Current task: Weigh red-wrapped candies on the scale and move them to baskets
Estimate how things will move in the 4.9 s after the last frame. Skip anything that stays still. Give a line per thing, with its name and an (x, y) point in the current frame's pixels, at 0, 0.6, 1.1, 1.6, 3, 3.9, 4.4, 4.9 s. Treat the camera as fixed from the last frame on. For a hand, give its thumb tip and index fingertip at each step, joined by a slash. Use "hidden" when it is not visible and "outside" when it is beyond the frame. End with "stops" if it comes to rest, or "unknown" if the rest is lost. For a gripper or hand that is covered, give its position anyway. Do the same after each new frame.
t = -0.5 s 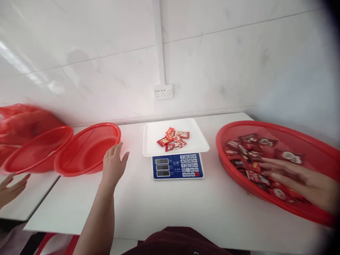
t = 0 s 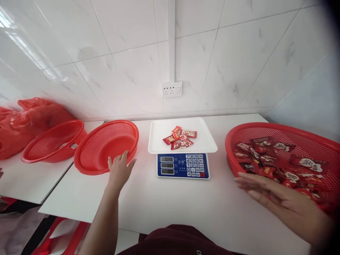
red candy with yellow lettering: (175, 135) (175, 135) (173, 137) (156, 132) (112, 154) stops
red candy with white end: (176, 145) (176, 145) (176, 145) (176, 145) (180, 143) (194, 170) (193, 173) (133, 143)
left hand: (133, 158)/(128, 151) (167, 142)/(167, 140) (170, 143)/(171, 137) (151, 135)/(157, 130) (181, 146)/(181, 144) (196, 164)/(191, 161) (188, 162)/(183, 158) (166, 143)/(170, 139)

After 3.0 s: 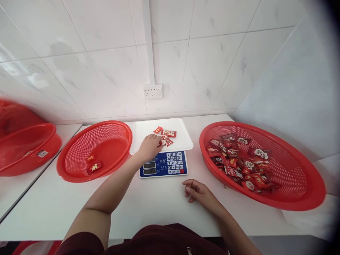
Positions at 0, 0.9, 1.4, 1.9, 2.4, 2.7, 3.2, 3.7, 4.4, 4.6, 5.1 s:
red candy with white end: (160, 143) (170, 167) (168, 171) (114, 144) stops
red candy with white pattern: (167, 141) (167, 141) (167, 141) (167, 141) (159, 135) (144, 142) (120, 153) stops
small bright red candy: (158, 130) (158, 130) (158, 130) (158, 130) (158, 130) (158, 130) (160, 128) (141, 138) (104, 159) stops
long red and cream candy: (169, 133) (169, 133) (169, 133) (169, 133) (169, 133) (169, 133) (169, 133) (169, 133) (163, 132) (128, 129) (103, 150)
left hand: (162, 145)/(162, 144) (171, 161)/(169, 159) (164, 160)/(161, 157) (147, 144)/(150, 139) (152, 137)/(156, 133) (127, 137)/(127, 132) (158, 131)/(159, 127) (126, 131)/(125, 130) (160, 135)/(162, 127) (132, 132)/(129, 125) (184, 196)/(185, 195)
right hand: (186, 187)/(183, 185) (179, 165)/(182, 173) (180, 172)/(185, 178) (180, 192)/(181, 196) (181, 193)/(179, 194) (181, 192)/(179, 193) (181, 192)/(179, 193) (180, 193)/(179, 193) (181, 193)/(179, 193) (181, 192)/(179, 193) (221, 170)/(213, 169)

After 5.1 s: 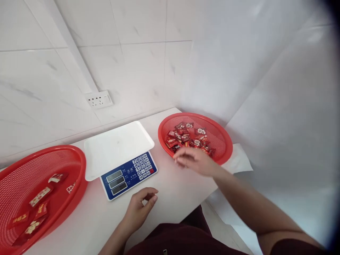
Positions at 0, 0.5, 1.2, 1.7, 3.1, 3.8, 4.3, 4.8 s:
dark red rectangular candy: hidden hidden hidden hidden hidden hidden (124, 138) (113, 153)
left hand: (156, 198)/(158, 196) (158, 201)/(160, 197) (158, 201)/(161, 197) (159, 201)/(161, 198) (158, 201)/(161, 198) (157, 201)/(161, 198) (158, 205)/(162, 199) (157, 206)/(162, 200)
right hand: (175, 160)/(171, 161) (177, 138)/(174, 135) (171, 133)/(167, 127) (194, 143)/(185, 137) (173, 147)/(167, 144) (179, 125)/(179, 123) (123, 129)/(126, 126) (128, 128)/(130, 128)

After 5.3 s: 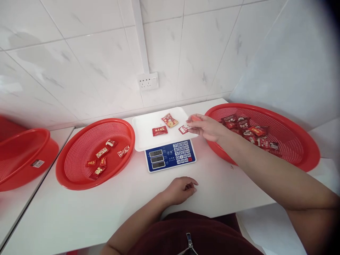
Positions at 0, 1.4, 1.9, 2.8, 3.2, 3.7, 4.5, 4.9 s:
red candy with white label: (184, 129) (172, 132) stops
small orange-red candy: (193, 118) (174, 113) (186, 120) (198, 170) (198, 144) (180, 129) stops
orange-red candy with yellow lettering: hidden hidden hidden (188, 173) (188, 177) (187, 175) (169, 122) (161, 125)
left hand: (195, 190)/(199, 186) (195, 190)/(200, 186) (195, 190)/(200, 186) (186, 170)/(184, 172) (186, 173)/(184, 172) (186, 173)/(183, 171) (192, 178)/(189, 173) (197, 187)/(197, 181)
right hand: (187, 125)/(189, 121) (166, 117)/(171, 114) (187, 111)/(183, 117) (188, 168)/(186, 169) (188, 146)/(187, 138) (179, 136)/(177, 129) (171, 120)/(170, 119) (199, 114)/(195, 112)

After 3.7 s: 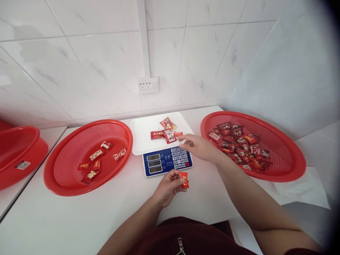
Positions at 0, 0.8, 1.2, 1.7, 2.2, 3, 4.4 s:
orange-red candy with yellow lettering: (184, 180) (168, 126) (160, 128) stops
dark red and black candy: hidden hidden hidden hidden hidden (200, 126) (165, 131)
left hand: (184, 178)/(180, 177) (190, 184)/(187, 178) (195, 193)/(194, 187) (195, 197)/(198, 190) (195, 199)/(199, 191) (195, 199)/(197, 191) (162, 148)/(163, 146)
right hand: (177, 141)/(175, 133) (170, 124)/(169, 123) (197, 119)/(194, 118) (211, 150)/(210, 142) (213, 146)/(207, 138) (202, 127)/(200, 124) (193, 182)/(189, 182)

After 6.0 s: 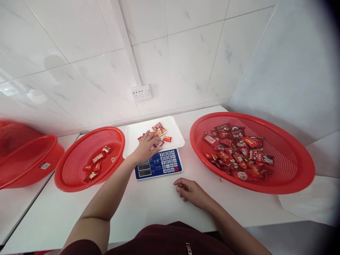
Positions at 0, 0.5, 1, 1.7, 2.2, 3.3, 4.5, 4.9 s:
small orange-red candy: (167, 140) (168, 139) hidden hidden (179, 186) (164, 185) (160, 188) (172, 154)
left hand: (162, 147)/(162, 139) (171, 137)/(170, 128) (184, 136)/(186, 136) (214, 154)/(219, 153) (172, 184)/(178, 187) (162, 186)/(158, 196) (154, 184)/(152, 198) (158, 188)/(155, 198)
right hand: (175, 190)/(174, 187) (176, 189)/(174, 186) (177, 188)/(174, 187) (178, 190)/(174, 188) (174, 190)/(172, 194) (160, 183)/(167, 192) (158, 187)/(162, 195) (171, 156)/(172, 157)

